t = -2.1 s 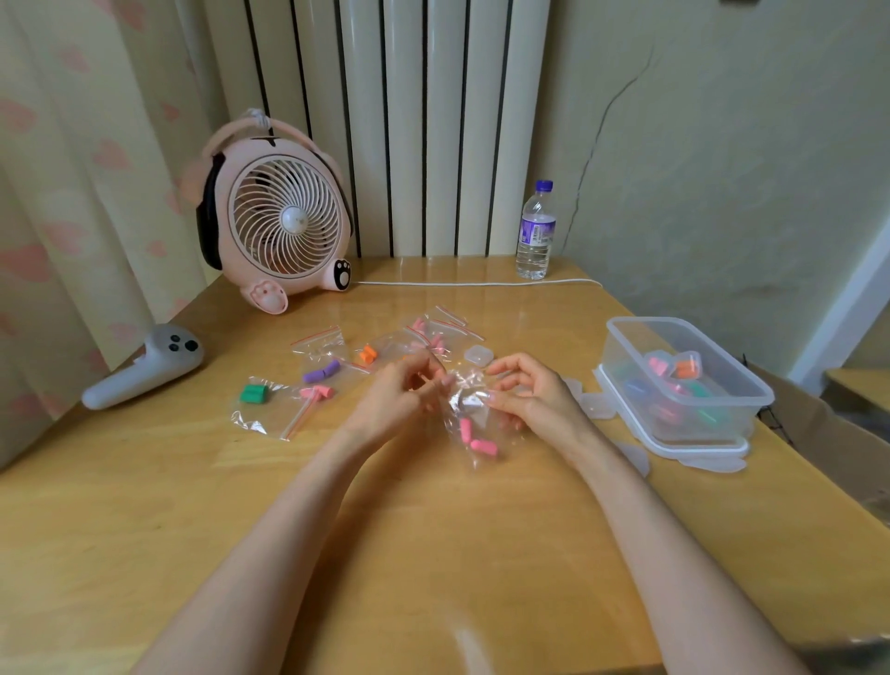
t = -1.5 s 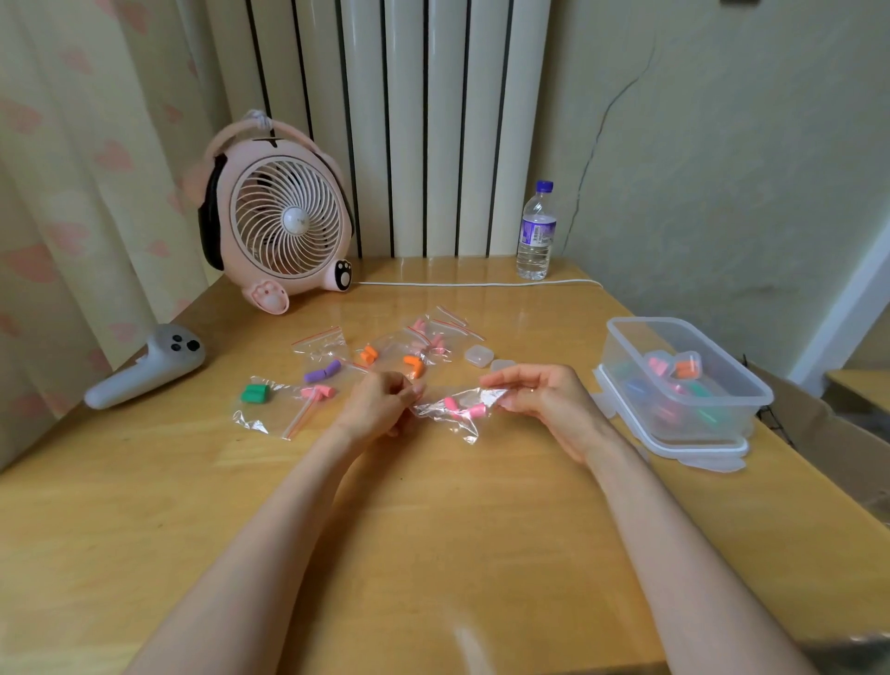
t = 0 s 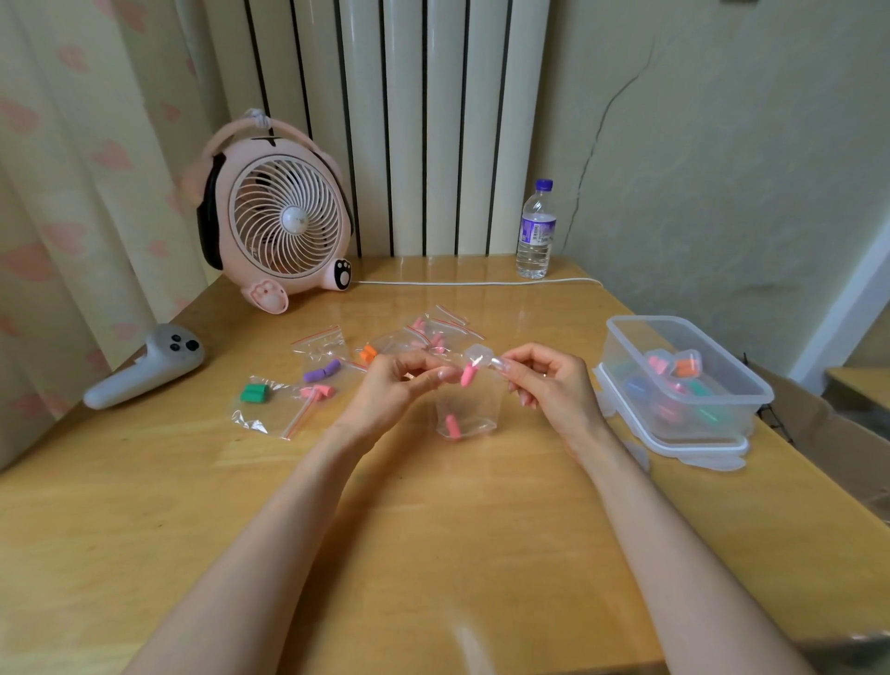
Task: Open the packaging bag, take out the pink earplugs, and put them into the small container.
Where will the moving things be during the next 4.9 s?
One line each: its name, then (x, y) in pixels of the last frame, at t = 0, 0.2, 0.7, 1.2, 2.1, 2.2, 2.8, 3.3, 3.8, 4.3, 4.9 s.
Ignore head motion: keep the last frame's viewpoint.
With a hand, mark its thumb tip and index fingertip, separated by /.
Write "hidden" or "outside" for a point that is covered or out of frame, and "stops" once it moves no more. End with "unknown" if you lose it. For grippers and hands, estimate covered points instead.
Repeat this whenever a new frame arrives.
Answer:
clear zip bag (pink earplugs' packaging): (469, 398) (463, 404) (464, 383) (455, 376) (405, 378) (407, 379) (385, 388) (365, 398) (365, 398) (365, 398) hidden
pink foam earplug: (453, 427) (444, 435) (447, 415) (442, 418) (428, 554) (427, 556) (468, 429) (464, 427) (464, 427) (464, 427) (439, 410)
pink foam earplug: (467, 376) (453, 423) (457, 413) (456, 418) (477, 426) (477, 426) (477, 426) (477, 426) (477, 426) (481, 422) (447, 411)
small clear plastic case: hidden hidden hidden hidden (533, 383) (533, 383) (533, 383) (521, 380) (460, 392) (438, 383) (424, 392)
left hand: (452, 373)/(459, 375) (457, 377)/(461, 369) (464, 402)/(461, 398) (452, 393)/(443, 413) (396, 362)/(372, 341) (387, 359)/(368, 338) (417, 363)/(423, 353) (459, 401)/(464, 381) (478, 407)/(454, 376) (457, 405)/(429, 376) (430, 386)/(403, 371)
right hand: (498, 366)/(497, 370) (491, 371)/(490, 374) (501, 355)/(499, 361) (482, 390)/(479, 378) (430, 567)/(410, 527) (423, 586)/(417, 542) (470, 429)/(483, 420) (512, 379)/(525, 373) (463, 390)/(475, 383) (480, 433)/(483, 422) (437, 415)/(450, 414)

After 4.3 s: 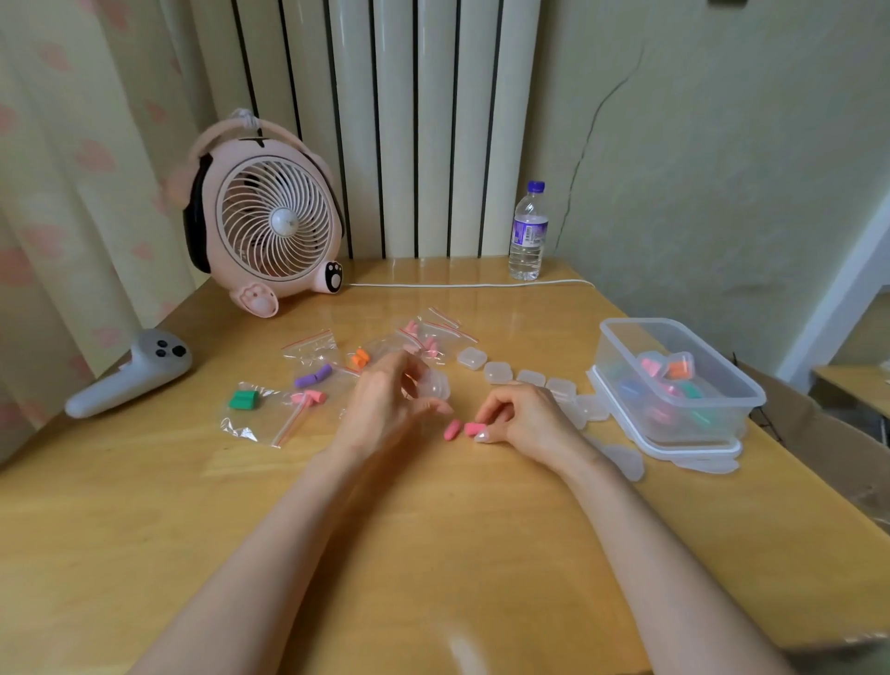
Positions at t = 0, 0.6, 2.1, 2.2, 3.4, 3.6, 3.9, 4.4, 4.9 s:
clear zip bag (pink earplugs' packaging): (348, 404) hidden hidden hidden (401, 409) (418, 397) (487, 391) (644, 439) outside
pink foam earplug: (452, 430) (432, 416) (454, 401) (455, 400) (471, 406) (480, 398) (615, 333) hidden hidden
pink foam earplug: (476, 429) (441, 418) (462, 400) (464, 396) (475, 402) (486, 394) (632, 328) hidden hidden
small clear plastic case: (431, 390) (417, 398) (446, 402) (447, 401) (475, 400) (487, 392) (623, 330) hidden hidden
left hand: (451, 410)/(422, 381) (423, 391)/(396, 376) (455, 420)/(434, 388) (455, 421)/(435, 389) (416, 401)/(382, 390) (418, 386)/(414, 388) (494, 369)/(495, 379) (609, 385)/(615, 395) (830, 464)/(837, 483)
right hand: (474, 438)/(477, 426) (430, 421)/(444, 419) (454, 409)/(459, 400) (456, 403)/(463, 397) (475, 396)/(479, 376) (480, 389)/(484, 377) (624, 329)/(613, 311) (657, 404)/(656, 390) outside

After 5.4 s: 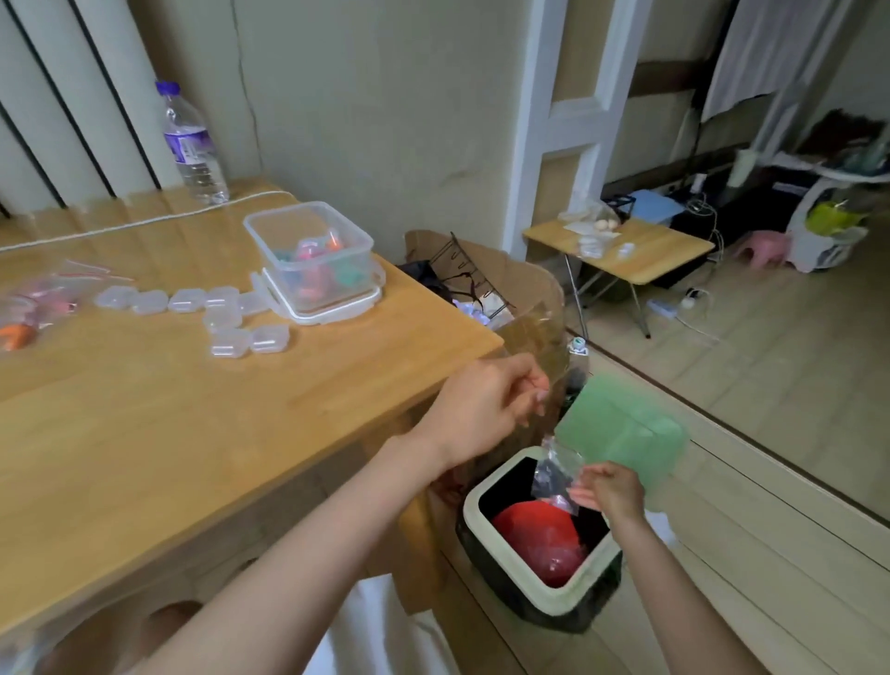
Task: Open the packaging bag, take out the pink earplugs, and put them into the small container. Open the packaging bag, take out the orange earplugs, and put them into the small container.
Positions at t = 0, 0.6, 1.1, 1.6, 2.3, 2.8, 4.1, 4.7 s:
clear zip bag (pink earplugs' packaging): (559, 473) (520, 529) (520, 529) hidden hidden hidden hidden hidden
clear zip bag (orange earplugs' packaging): (17, 327) (17, 327) (17, 327) (17, 327) (35, 369) (72, 381) (56, 406) (84, 385)
orange foam earplug: (11, 333) (11, 333) (11, 333) (11, 333) (34, 370) (50, 397) (22, 435) (66, 416)
orange foam earplug: (21, 340) (21, 340) (21, 340) hidden hidden (64, 380) (28, 394) (55, 386)
small clear plastic case: (117, 298) (117, 298) (117, 298) (117, 298) (116, 300) (96, 331) hidden hidden
left hand: (539, 391)/(541, 394) (504, 367)/(513, 371) (348, 319)/(352, 317) (70, 352)/(74, 345) outside (12, 377)/outside (7, 359)/outside (6, 348)/outside
right hand: (588, 483)/(581, 480) (554, 420)/(546, 413) (394, 254)/(384, 254) (130, 302)/(107, 305) (117, 320)/(109, 292) (109, 331)/(78, 316) (23, 356)/(1, 331) (46, 338)/(29, 326)

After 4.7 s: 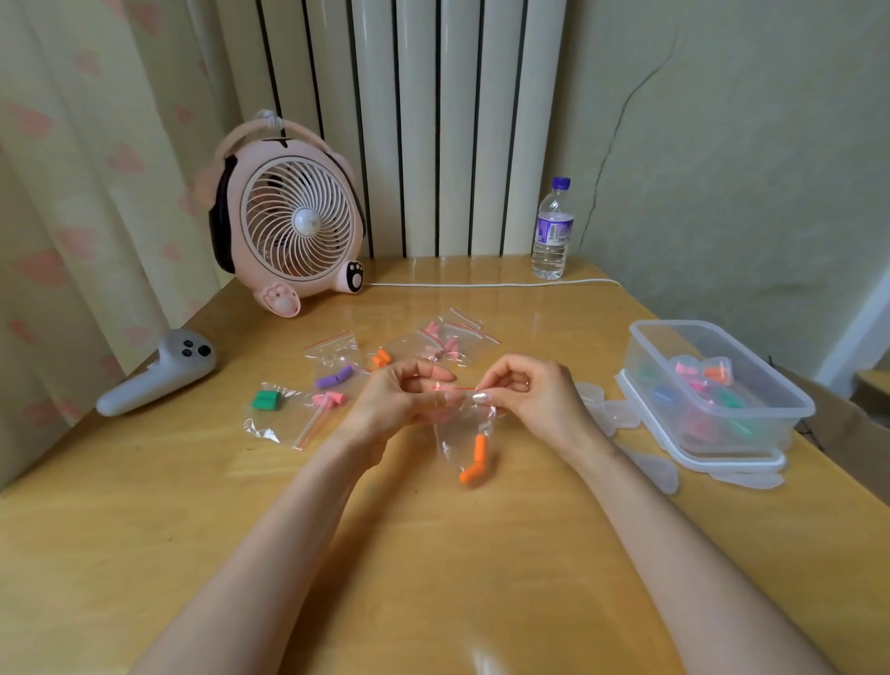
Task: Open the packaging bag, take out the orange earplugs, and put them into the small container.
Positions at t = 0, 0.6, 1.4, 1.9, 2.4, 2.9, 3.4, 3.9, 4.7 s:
clear zip bag (orange earplugs' packaging): (466, 436) (474, 449) (447, 416) (447, 401) (450, 394) (444, 398) (397, 365) (392, 388) (367, 389)
orange foam earplug: (471, 473) (481, 487) (456, 434) (455, 413) (434, 423) (430, 421) (429, 413) (429, 413) hidden
orange foam earplug: (480, 448) (489, 461) (470, 437) (471, 391) (470, 375) (447, 424) (458, 433) stops
small clear plastic case: hidden hidden (490, 407) (490, 407) (490, 407) (490, 407) (490, 404) (486, 393) (461, 389)
left hand: (456, 400)/(452, 383) (468, 405)/(454, 399) (410, 380)/(406, 396) (412, 387)/(407, 408) (413, 346)/(429, 375) (448, 382)/(448, 376) (381, 351)/(381, 356) (395, 377)/(405, 351) (481, 404)/(464, 368)
right hand: (478, 400)/(483, 392) (487, 401)/(497, 395) (510, 406)/(473, 392) (482, 405)/(485, 388) (486, 374)/(494, 374) (481, 374)/(480, 374) (485, 411)/(475, 382) (479, 405)/(471, 367) (464, 389)/(463, 361)

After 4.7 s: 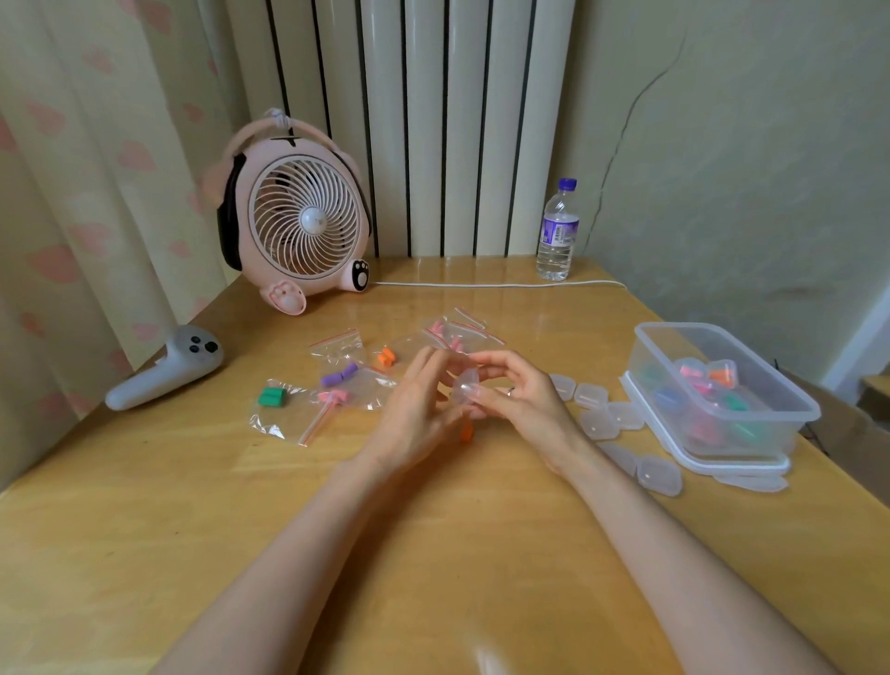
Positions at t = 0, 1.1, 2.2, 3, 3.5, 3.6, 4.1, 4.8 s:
orange foam earplug: hidden (429, 407) (472, 397) (482, 397) (486, 405) (484, 404) (496, 398) (477, 408)
orange foam earplug: (467, 433) (436, 405) (485, 390) (497, 391) (499, 397) (499, 394) (511, 388) (487, 403)
small clear plastic case: (466, 388) (408, 366) (451, 409) (458, 414) (458, 428) (458, 428) (466, 437) (463, 408)
left hand: (485, 403)/(469, 367) (434, 374)/(409, 352) (462, 428)/(445, 396) (485, 427)/(453, 386) (434, 400)/(449, 395) (431, 409)/(450, 400) (466, 460)/(485, 403) (469, 418)/(450, 398)
right hand: (468, 389)/(468, 360) (430, 408)/(425, 390) (476, 401)/(482, 387) (490, 399)/(494, 388) (495, 402)/(499, 394) (494, 401)/(496, 393) (507, 396)/(509, 386) (477, 418)/(479, 405)

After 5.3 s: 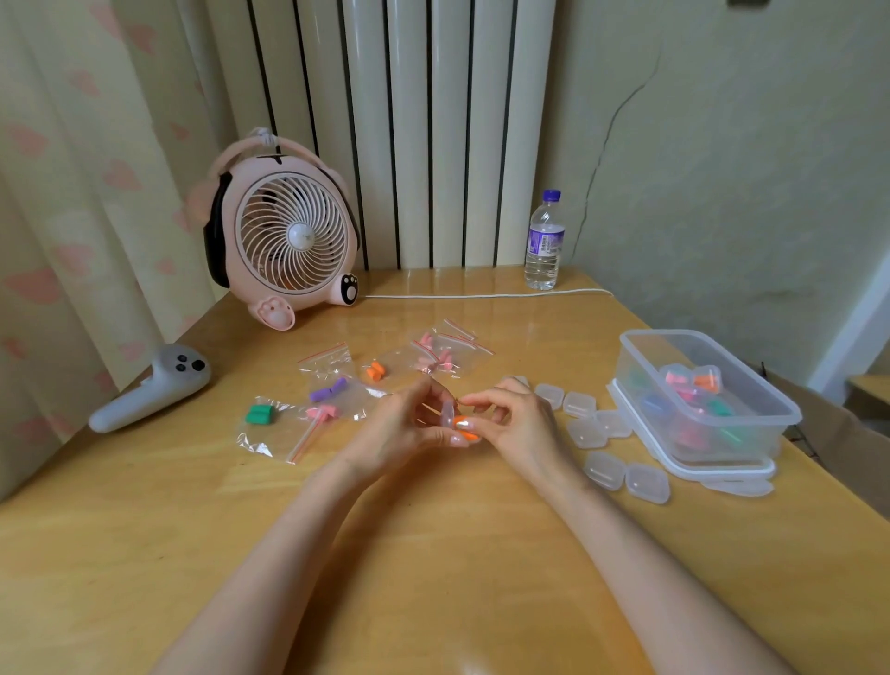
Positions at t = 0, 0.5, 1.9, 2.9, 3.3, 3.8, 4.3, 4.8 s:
clear zip bag (orange earplugs' packaging): (363, 402) hidden (681, 448) outside outside outside hidden hidden
orange foam earplug: (469, 436) (471, 415) hidden hidden hidden hidden hidden hidden
orange foam earplug: (467, 425) (472, 406) hidden hidden hidden hidden hidden hidden
left hand: (466, 442)/(445, 417) (456, 414)/(426, 373) (632, 406)/(637, 409) outside outside (765, 496)/(757, 476) (435, 413)/(426, 399) (396, 377)/(393, 375)
right hand: (461, 421)/(457, 404) (463, 420)/(470, 387) (691, 436)/(683, 406) outside outside outside/(886, 457) (523, 402)/(513, 397) (487, 409)/(473, 405)

